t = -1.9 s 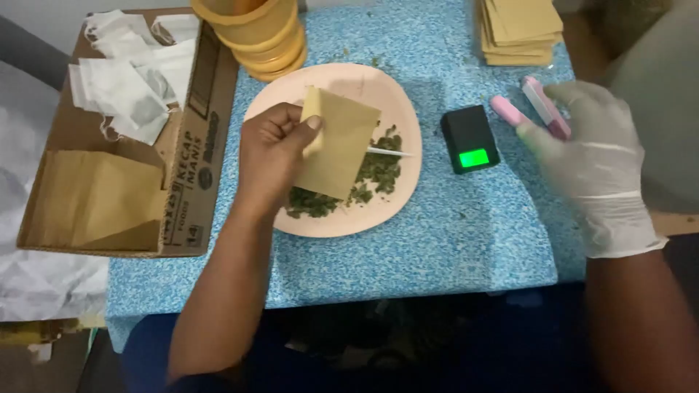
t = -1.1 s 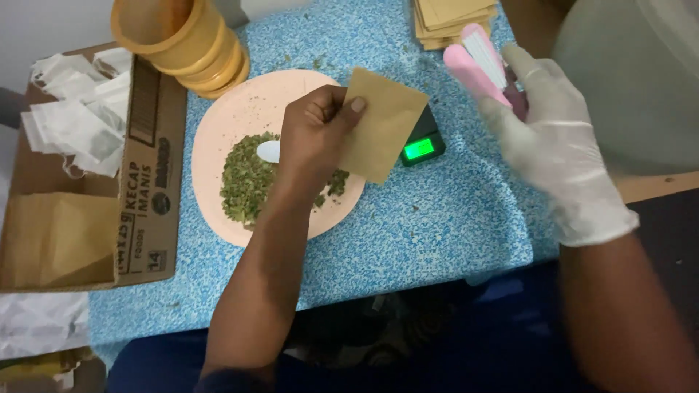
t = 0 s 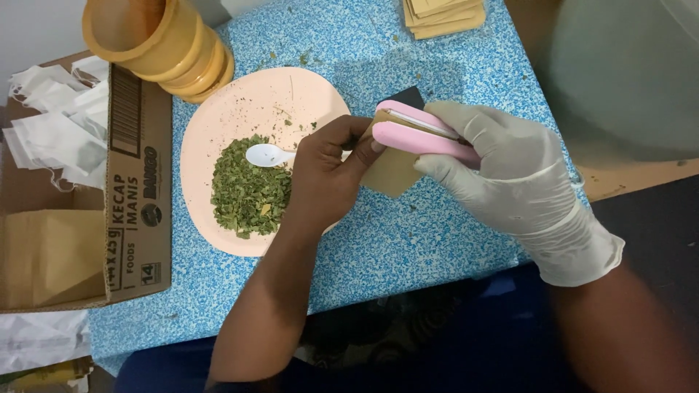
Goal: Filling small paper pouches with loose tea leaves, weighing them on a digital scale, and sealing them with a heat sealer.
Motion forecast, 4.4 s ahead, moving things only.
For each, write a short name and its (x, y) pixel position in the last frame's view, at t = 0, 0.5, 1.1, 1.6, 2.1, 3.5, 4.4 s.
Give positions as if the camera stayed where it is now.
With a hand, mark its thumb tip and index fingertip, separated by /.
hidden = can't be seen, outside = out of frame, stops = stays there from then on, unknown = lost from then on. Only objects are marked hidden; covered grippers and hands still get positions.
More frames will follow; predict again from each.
brown paper pouch: (394, 156) (394, 155) (393, 154) (394, 155) (393, 155) (391, 113) (382, 109)
pink heat sealer: (455, 144) (455, 143) (455, 143) (453, 144) (453, 143) (463, 98) (451, 95)
left hand: (382, 139)/(387, 131) (380, 139)/(387, 130) (381, 140)/(387, 129) (379, 139)/(385, 127) (379, 139)/(386, 130) (283, 122)/(283, 112) (268, 135)/(269, 123)
right hand: (422, 160)/(435, 102) (422, 157)/(435, 104) (421, 158)/(432, 108) (418, 159)/(430, 106) (419, 156)/(432, 108) (430, 103)/(434, 86) (426, 101)/(439, 112)

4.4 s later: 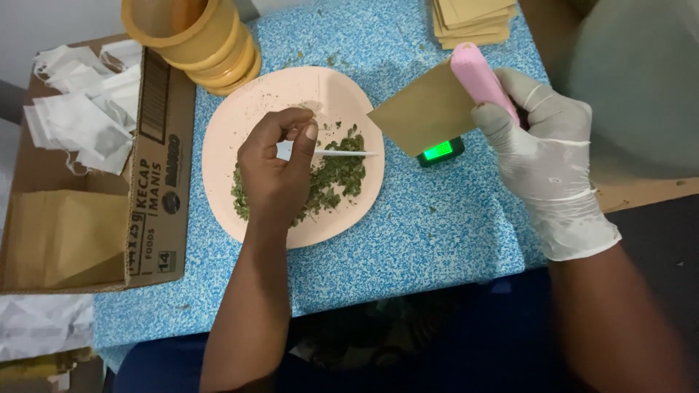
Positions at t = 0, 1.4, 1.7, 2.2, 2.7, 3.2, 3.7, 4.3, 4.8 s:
brown paper pouch: (427, 108) (420, 114) (418, 113) (415, 114) stops
pink heat sealer: (497, 98) (487, 103) (486, 103) (483, 105) stops
left hand: (309, 127)/(310, 116) (313, 129)/(316, 118) (313, 130)/(316, 120) (315, 131)/(317, 122) stops
right hand: (477, 102)/(479, 115) (466, 107)/(464, 114) (466, 106)/(462, 106) (460, 106)/(456, 100) (457, 106)/(453, 103) (458, 107)/(453, 105) (457, 107)/(453, 104) (457, 106)/(454, 106) (458, 107)/(452, 95)

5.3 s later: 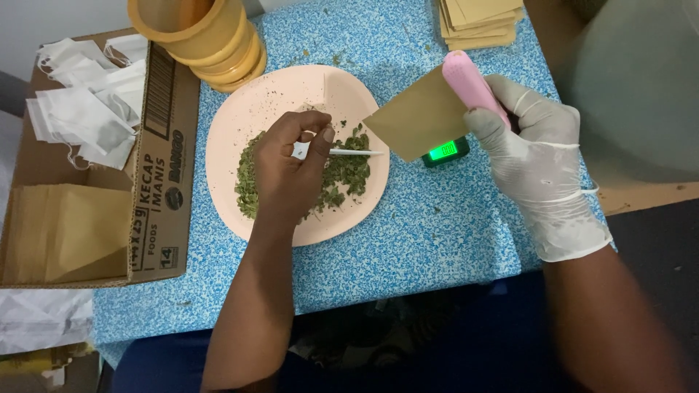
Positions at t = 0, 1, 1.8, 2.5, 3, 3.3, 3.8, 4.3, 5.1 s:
right hand: (468, 107)/(463, 107) (467, 107)/(462, 88) (466, 106)/(460, 90) (467, 105)/(460, 91) (468, 111)/(462, 108) (466, 105)/(462, 93) (467, 108)/(463, 86) (466, 106)/(462, 100) (465, 105)/(461, 107)

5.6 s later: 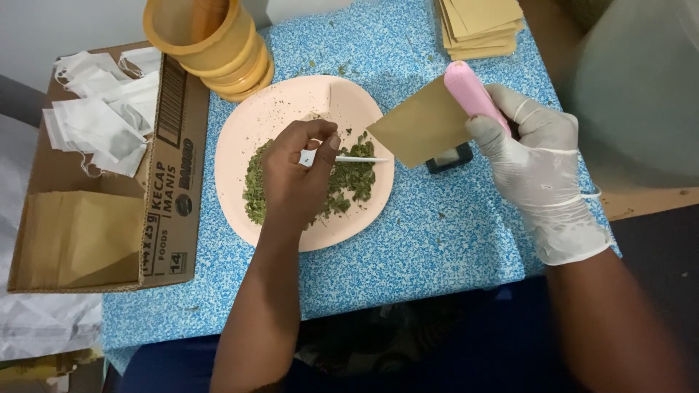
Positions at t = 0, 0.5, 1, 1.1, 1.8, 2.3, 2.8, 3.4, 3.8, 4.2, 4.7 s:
right hand: (469, 114)/(465, 110) (470, 115)/(463, 114) (468, 113)/(462, 105) (468, 113)/(464, 106) (471, 117)/(464, 83) (469, 115)/(466, 117) (467, 112)/(465, 116) (467, 114)/(464, 117) (469, 114)/(467, 120) (469, 114)/(470, 127) (469, 111)/(463, 104)

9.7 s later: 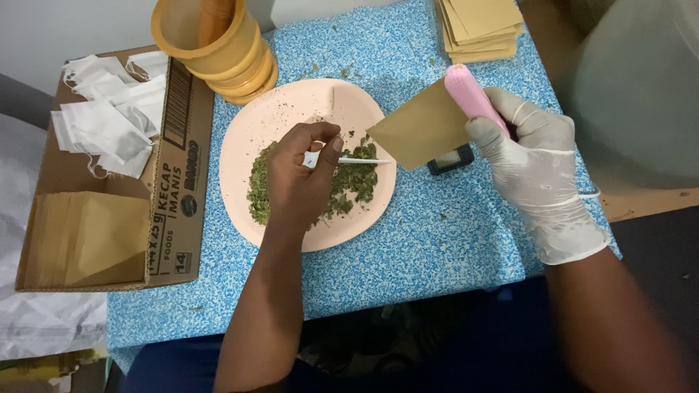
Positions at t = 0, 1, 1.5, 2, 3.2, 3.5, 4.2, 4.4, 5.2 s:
brown paper pouch: (424, 122) (415, 128) (369, 172) (353, 175) (281, 137) (278, 130) (270, 141) (228, 153) (44, 225)
pink heat sealer: (489, 116) (481, 123) (414, 164) (398, 162) (456, 136) (456, 136) (456, 136) (456, 136) hidden
left hand: (336, 141)/(339, 132) (348, 146)/(346, 127) (357, 164)/(358, 144) (347, 162)/(355, 152) (253, 126)/(251, 111) (242, 123)/(241, 113) (220, 139)/(212, 114) (169, 154)/(158, 109) (4, 273)/outside
right hand: (467, 115)/(463, 106) (458, 123)/(448, 102) (394, 167)/(386, 142) (379, 169)/(378, 144) (430, 90)/(452, 106) (318, 150)/(321, 113) (315, 134)/(305, 110) (276, 135)/(264, 116) (48, 174)/(36, 171)

